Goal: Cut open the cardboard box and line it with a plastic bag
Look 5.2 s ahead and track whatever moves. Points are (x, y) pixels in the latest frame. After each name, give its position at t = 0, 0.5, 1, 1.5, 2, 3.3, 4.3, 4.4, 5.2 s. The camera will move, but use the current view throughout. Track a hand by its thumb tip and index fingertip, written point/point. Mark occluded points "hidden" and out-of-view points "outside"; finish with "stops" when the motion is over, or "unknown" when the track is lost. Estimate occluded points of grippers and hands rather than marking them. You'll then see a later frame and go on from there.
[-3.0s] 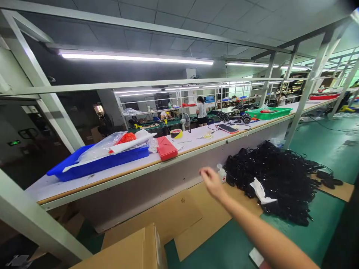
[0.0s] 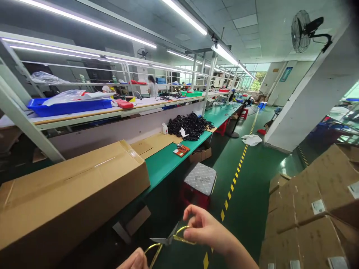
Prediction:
gold-handled scissors: (169, 241) (101, 219) (54, 203) (36, 174) outside outside outside outside outside

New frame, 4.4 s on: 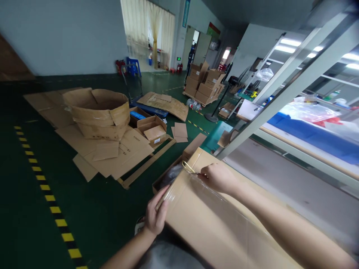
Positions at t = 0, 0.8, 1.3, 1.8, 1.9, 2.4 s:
gold-handled scissors: (193, 172) (190, 167) (189, 169) (196, 175) (196, 175) (209, 183)
right hand: (201, 174)/(206, 181) (197, 170)/(201, 176) (196, 172)/(201, 177) (205, 177)/(209, 183) (206, 178)/(209, 183) (222, 187)/(226, 195)

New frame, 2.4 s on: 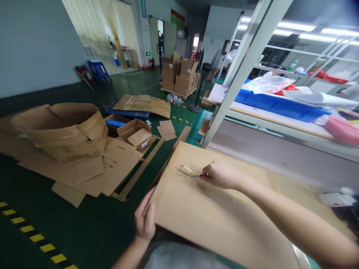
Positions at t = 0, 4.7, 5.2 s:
gold-handled scissors: (193, 175) (296, 210) (331, 219)
right hand: (205, 176)/(210, 182) (317, 216)/(317, 220) (346, 232)/(343, 237)

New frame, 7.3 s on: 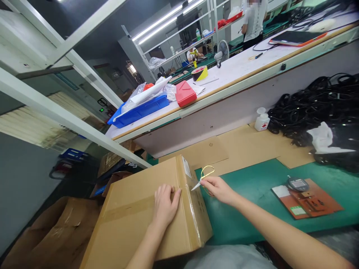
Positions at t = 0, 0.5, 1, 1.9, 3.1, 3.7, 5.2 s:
gold-handled scissors: (202, 180) (198, 182) (200, 190) (182, 200) (198, 186) (195, 185) (193, 183)
left hand: (178, 190)/(174, 196) (177, 189)/(174, 198) (173, 192)/(175, 191) (179, 216)/(186, 230) (156, 223)/(159, 218) (156, 219)/(158, 217) (156, 218)/(158, 216)
right hand: (200, 180)/(208, 189) (196, 184)/(209, 188) (197, 194)/(199, 194) (200, 182)/(204, 186) (205, 192)/(208, 200) (202, 187)/(202, 194) (200, 179)/(211, 189)

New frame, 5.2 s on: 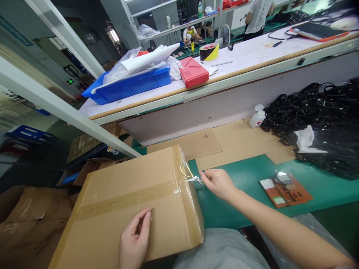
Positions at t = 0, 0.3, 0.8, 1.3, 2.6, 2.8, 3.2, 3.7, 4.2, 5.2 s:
gold-handled scissors: (194, 177) (195, 178) (203, 204) (213, 233) (211, 185) (213, 189) (215, 192) (214, 184) (197, 185) outside
left hand: (150, 215)/(149, 212) (151, 215)/(150, 212) (152, 215)/(151, 212) (159, 219)/(160, 217) (192, 191)/(190, 195) unknown
right hand: (202, 173)/(213, 183) (204, 175)/(214, 187) (213, 197)/(226, 210) (226, 226)/(243, 245) (219, 184)/(226, 200) (220, 187)/(228, 203) (221, 190)/(229, 205) (221, 183)/(228, 197) (204, 194)/(198, 194) outside/(96, 264)

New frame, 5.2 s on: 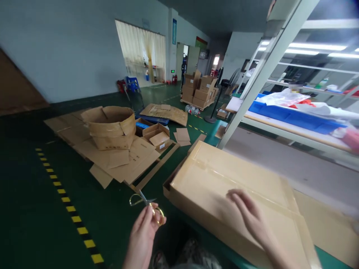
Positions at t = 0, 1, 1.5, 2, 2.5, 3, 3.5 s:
gold-handled scissors: (147, 204) (182, 149) (190, 151) (194, 150) (188, 151) (184, 154) (181, 155)
large taped cardboard box: (238, 205) (238, 205) (238, 205) (238, 205) (238, 205) (238, 205) (218, 198)
left hand: (154, 207)/(158, 206) (176, 149)/(175, 154) (186, 150)/(182, 151) (189, 150)/(185, 151) (184, 150)/(179, 151) (180, 156)/(173, 161) (175, 155)/(172, 164)
right hand: (230, 197)/(226, 198) (204, 159)/(205, 171) (207, 160)/(206, 170) (208, 160)/(206, 170) (208, 160)/(207, 170) (208, 160)/(207, 170) (208, 177)/(204, 192)

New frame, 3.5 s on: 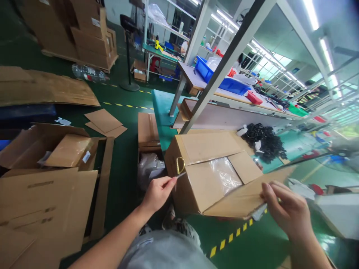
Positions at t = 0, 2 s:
gold-handled scissors: (179, 172) (186, 188)
large taped cardboard box: (216, 176) (201, 181)
left hand: (176, 180)/(175, 190) (189, 190)/(187, 194)
right hand: (262, 187)/(264, 201) (237, 220)/(238, 203)

